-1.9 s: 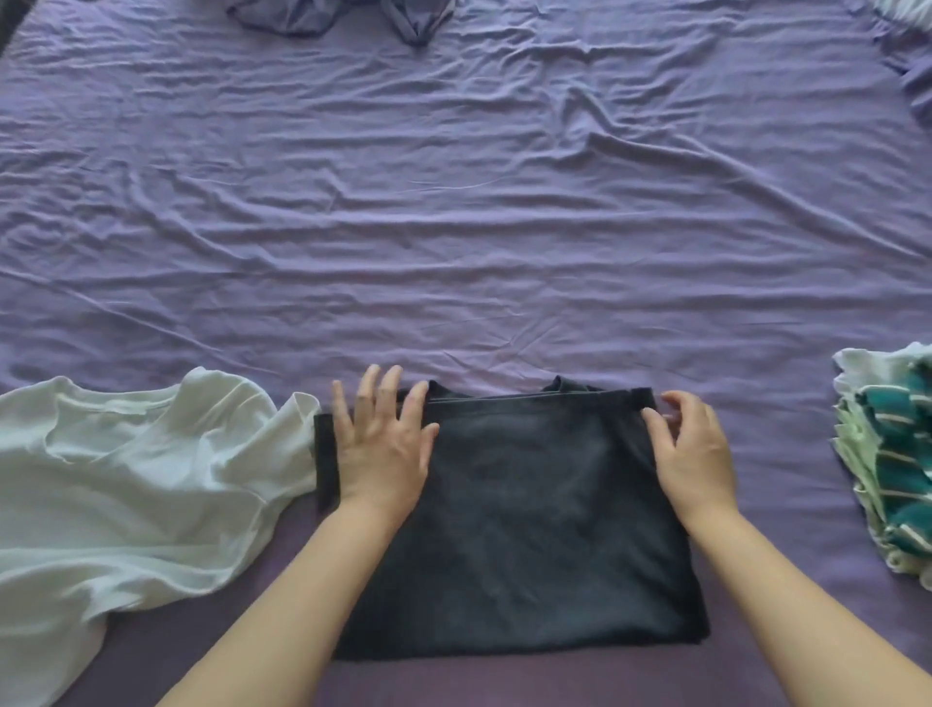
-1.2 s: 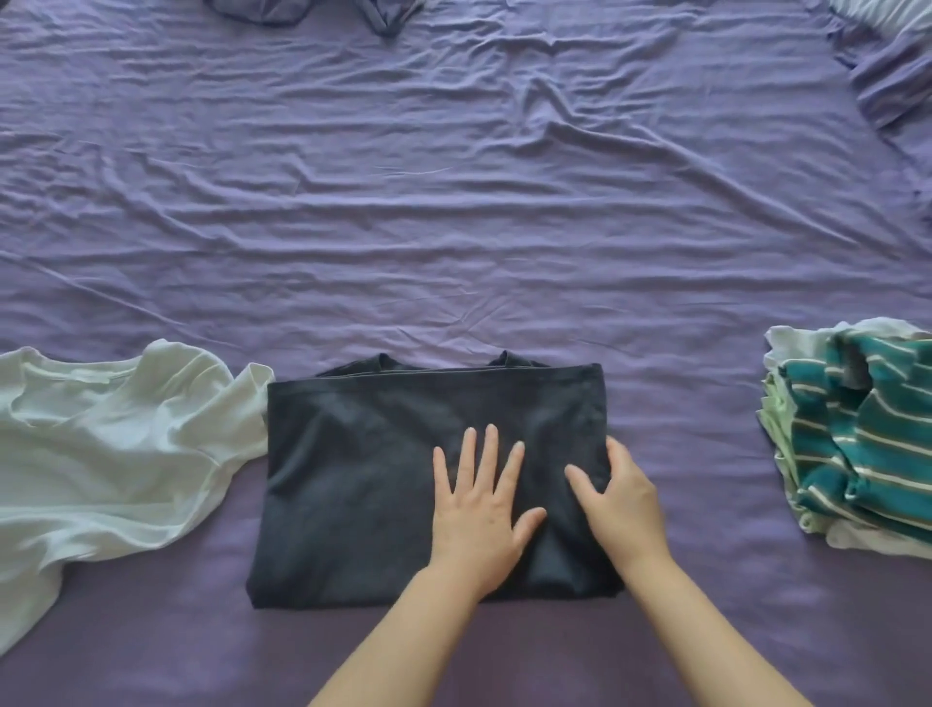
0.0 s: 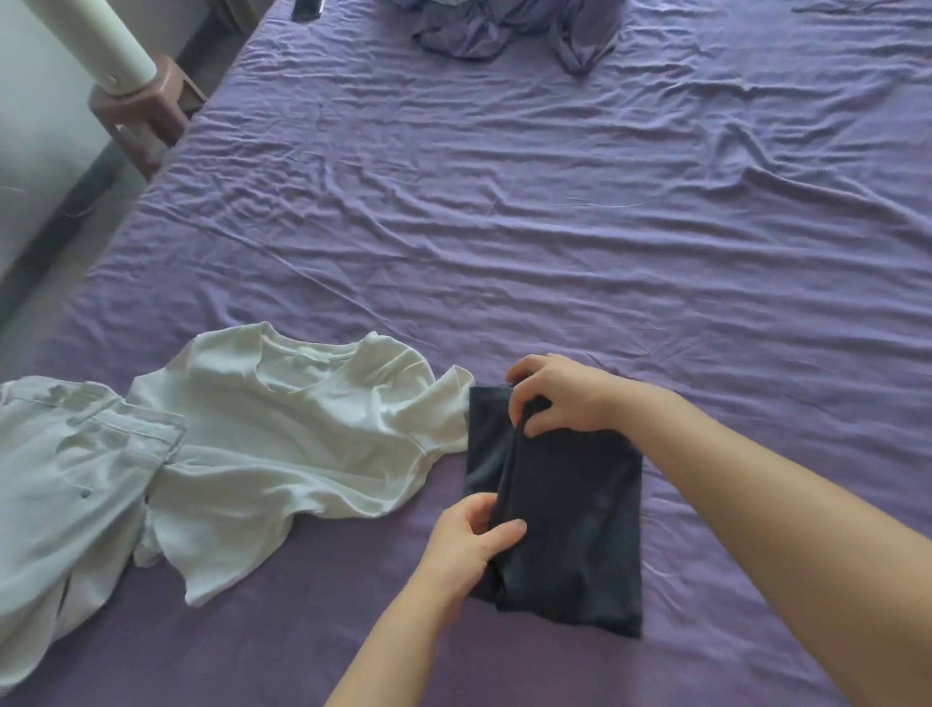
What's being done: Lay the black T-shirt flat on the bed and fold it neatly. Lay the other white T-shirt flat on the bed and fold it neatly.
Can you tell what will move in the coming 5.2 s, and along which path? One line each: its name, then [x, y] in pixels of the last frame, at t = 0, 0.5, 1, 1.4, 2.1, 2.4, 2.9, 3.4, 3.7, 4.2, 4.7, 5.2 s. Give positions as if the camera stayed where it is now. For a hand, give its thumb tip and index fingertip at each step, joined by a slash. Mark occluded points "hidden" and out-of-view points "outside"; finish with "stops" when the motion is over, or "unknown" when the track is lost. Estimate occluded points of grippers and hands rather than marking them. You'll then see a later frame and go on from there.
black T-shirt: [556, 510] [546, 503] [679, 510] outside outside outside stops
white T-shirt: [284, 437] [284, 437] [284, 437] [284, 437] [284, 437] [284, 437] [284, 437] [284, 437] [284, 437] [324, 422] [322, 487] [515, 650]
left hand: [521, 525]/[522, 504] [501, 461]/[465, 451] [635, 446]/[642, 456] outside outside outside outside [514, 602]/[494, 573] [325, 549]/[320, 523] [261, 508]/[275, 489] [354, 628]/[323, 686] outside
right hand: [522, 431]/[511, 424] [573, 472]/[624, 428] [752, 468]/[753, 455] outside outside outside outside [590, 584]/[578, 554] [421, 517]/[415, 494] [384, 509]/[375, 499] [444, 559]/[463, 558] outside

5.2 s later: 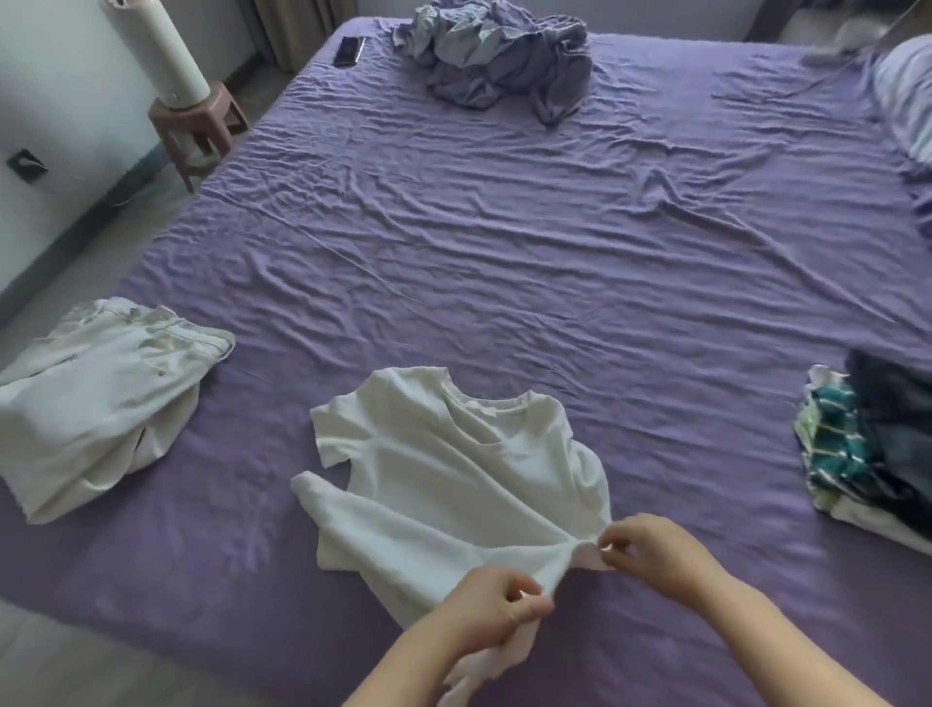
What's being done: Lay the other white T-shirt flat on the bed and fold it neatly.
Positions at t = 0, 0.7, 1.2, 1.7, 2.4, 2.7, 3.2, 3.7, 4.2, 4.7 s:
white T-shirt: [459, 496] [469, 521] [493, 490] [558, 399] [723, 284] [695, 312] [552, 418] [435, 541] [465, 521] [481, 467]
left hand: [553, 600]/[549, 605] [431, 378]/[436, 363] [439, 333]/[430, 342] [477, 149]/[445, 161] unknown
right hand: [599, 547]/[594, 546] [549, 408]/[548, 379] [574, 363]/[585, 372] [863, 229]/outside unknown

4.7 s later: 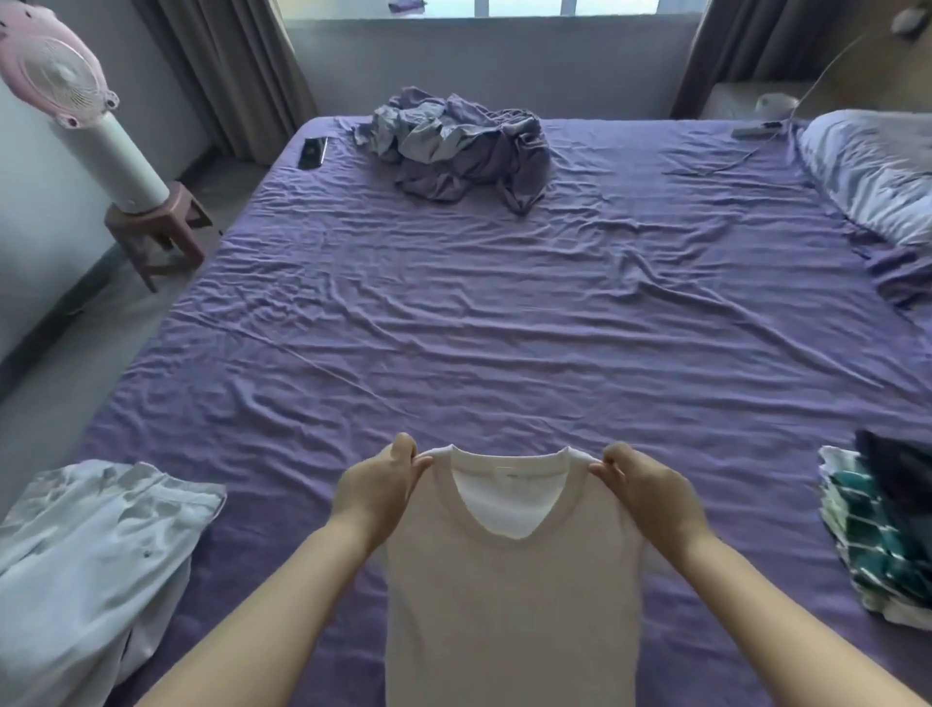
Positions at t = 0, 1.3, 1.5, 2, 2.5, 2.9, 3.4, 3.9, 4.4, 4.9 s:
white T-shirt: [513, 598] [530, 518] [532, 515] [512, 507] [538, 520] [538, 521] [510, 510] [503, 520] [510, 548] [500, 531]
left hand: [434, 448]/[402, 457] [550, 419]/[544, 411] [553, 405]/[552, 402] [621, 506]/[601, 466] [611, 434]/[612, 429] [613, 438]/[621, 434] [643, 530]/[635, 477] [564, 463]/[567, 467] [533, 513]/[535, 479] [398, 460]/[389, 420]
right hand: [593, 445]/[614, 475] [631, 488]/[637, 474] [632, 488]/[643, 480] [647, 502]/[666, 495] [672, 504]/[681, 502] [666, 509]/[675, 489] [667, 501]/[667, 503] [602, 490]/[587, 484] [552, 525]/[565, 501] [426, 510]/[432, 472]

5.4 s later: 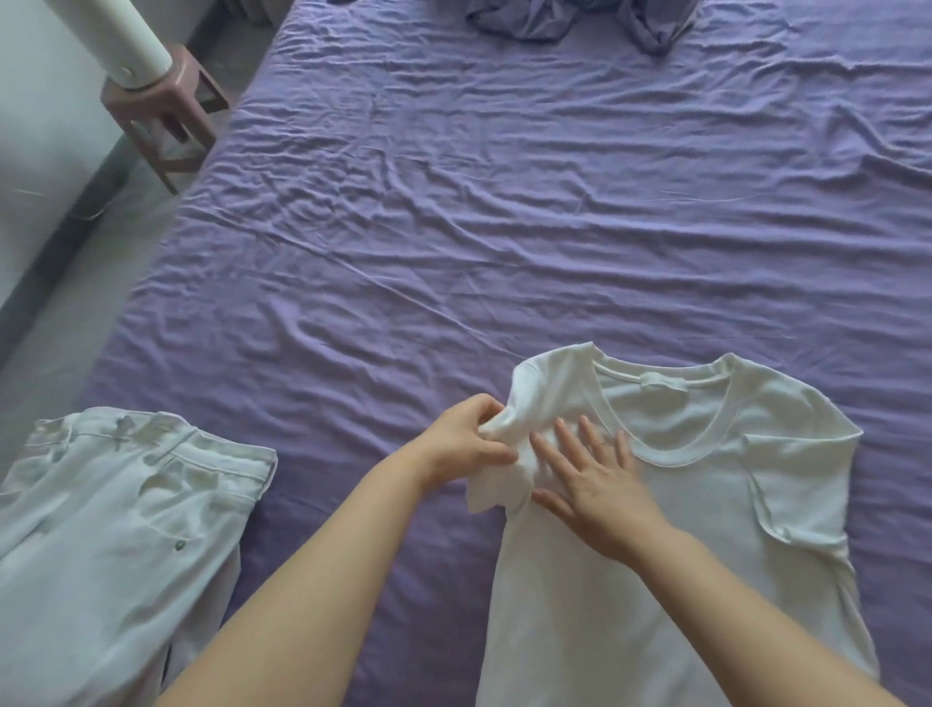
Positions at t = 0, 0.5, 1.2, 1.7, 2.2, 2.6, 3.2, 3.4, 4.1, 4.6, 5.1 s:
white T-shirt: [677, 539] [674, 552] [671, 586] [671, 586] [667, 624] [660, 664] [659, 660] [661, 665] [658, 659] [662, 672] [669, 676]
left hand: [517, 455]/[515, 430] [548, 410]/[539, 402] [561, 494]/[555, 446] [501, 648]/[481, 592] [516, 610]/[507, 612] [498, 651]/[479, 631] outside outside outside outside outside
right hand: [543, 492]/[531, 423] [579, 479]/[587, 436] [632, 581]/[638, 528] [597, 675]/[589, 626] [668, 699]/[648, 644] outside outside outside outside outside outside

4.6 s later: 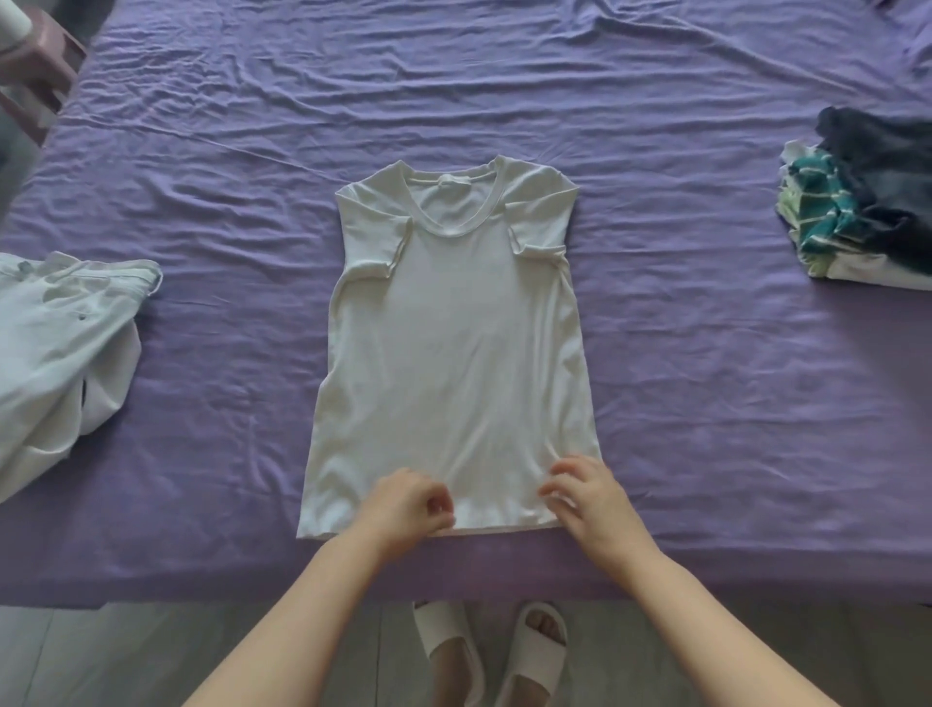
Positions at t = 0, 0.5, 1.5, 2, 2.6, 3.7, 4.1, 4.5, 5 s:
white T-shirt: [454, 350] [458, 350] [452, 300] [451, 270] [463, 253] [449, 251] [432, 250] [428, 266] [422, 264]
left hand: [451, 508]/[452, 504] [510, 512]/[520, 499] [422, 351]/[374, 354] [373, 215]/[350, 224] [391, 191]/[388, 164] [515, 288]/[504, 264] [449, 216]/[460, 224] [456, 250]/[438, 249] [430, 251]/[428, 254]
right hand: [546, 506]/[542, 497] [584, 506]/[580, 486] [537, 302]/[551, 319] [539, 199]/[530, 198] [535, 164]/[524, 137] [542, 255]/[551, 213] [489, 211]/[481, 179] [484, 189]/[455, 182] [453, 174]/[441, 182]

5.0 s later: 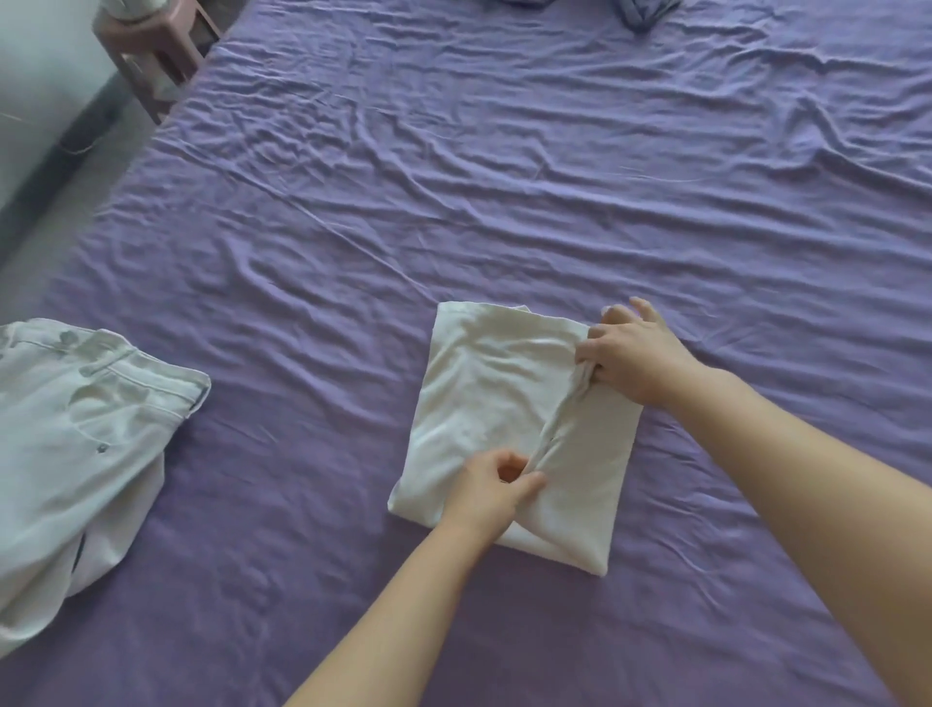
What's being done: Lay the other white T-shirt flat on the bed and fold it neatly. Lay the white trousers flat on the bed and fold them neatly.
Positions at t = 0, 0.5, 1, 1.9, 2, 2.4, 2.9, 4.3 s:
white T-shirt: [517, 434] [502, 438] [505, 431] outside outside outside outside hidden
left hand: [542, 474]/[537, 471] [415, 461]/[406, 457] [474, 383]/[460, 403] outside outside outside outside unknown
right hand: [594, 360]/[572, 358] [474, 368]/[440, 319] [535, 420]/[549, 414] outside outside outside outside unknown

